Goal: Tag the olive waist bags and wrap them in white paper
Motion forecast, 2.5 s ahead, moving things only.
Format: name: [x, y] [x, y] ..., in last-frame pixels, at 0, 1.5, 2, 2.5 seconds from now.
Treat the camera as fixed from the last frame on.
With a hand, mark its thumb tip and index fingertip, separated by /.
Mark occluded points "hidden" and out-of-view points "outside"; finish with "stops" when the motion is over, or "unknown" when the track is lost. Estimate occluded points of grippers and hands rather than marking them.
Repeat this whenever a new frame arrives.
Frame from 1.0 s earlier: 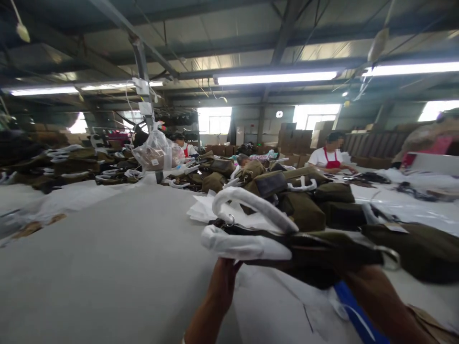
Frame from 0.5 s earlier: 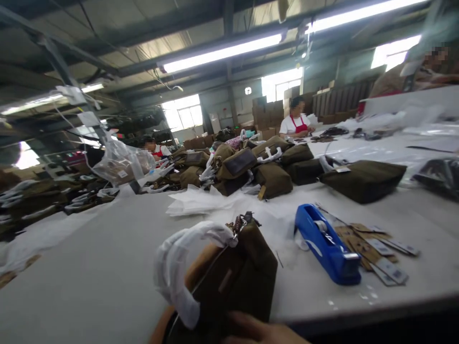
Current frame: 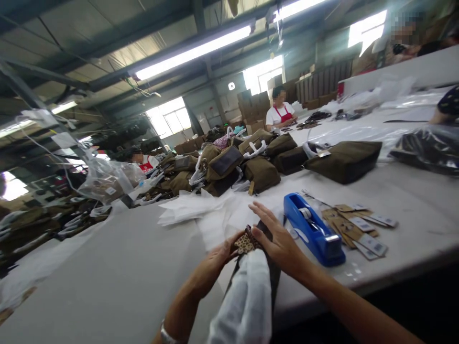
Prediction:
olive bag with white-wrapped handles and leopard charm: [251, 282] [238, 284] [239, 293] [225, 300]
right hand: [253, 230]/[250, 208] [257, 232]/[243, 231] [254, 245]/[250, 243] unknown

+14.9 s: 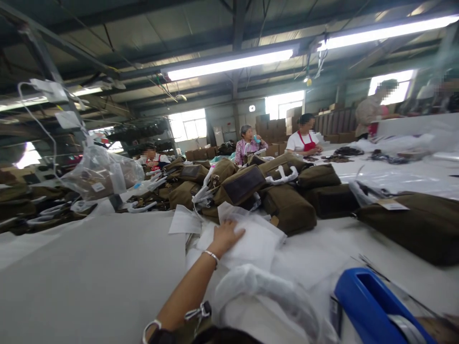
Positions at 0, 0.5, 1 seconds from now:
white wrapping paper sheet: [240, 243] [193, 275] outside
left hand: [247, 234]/[240, 225] [210, 237]/[212, 228] outside

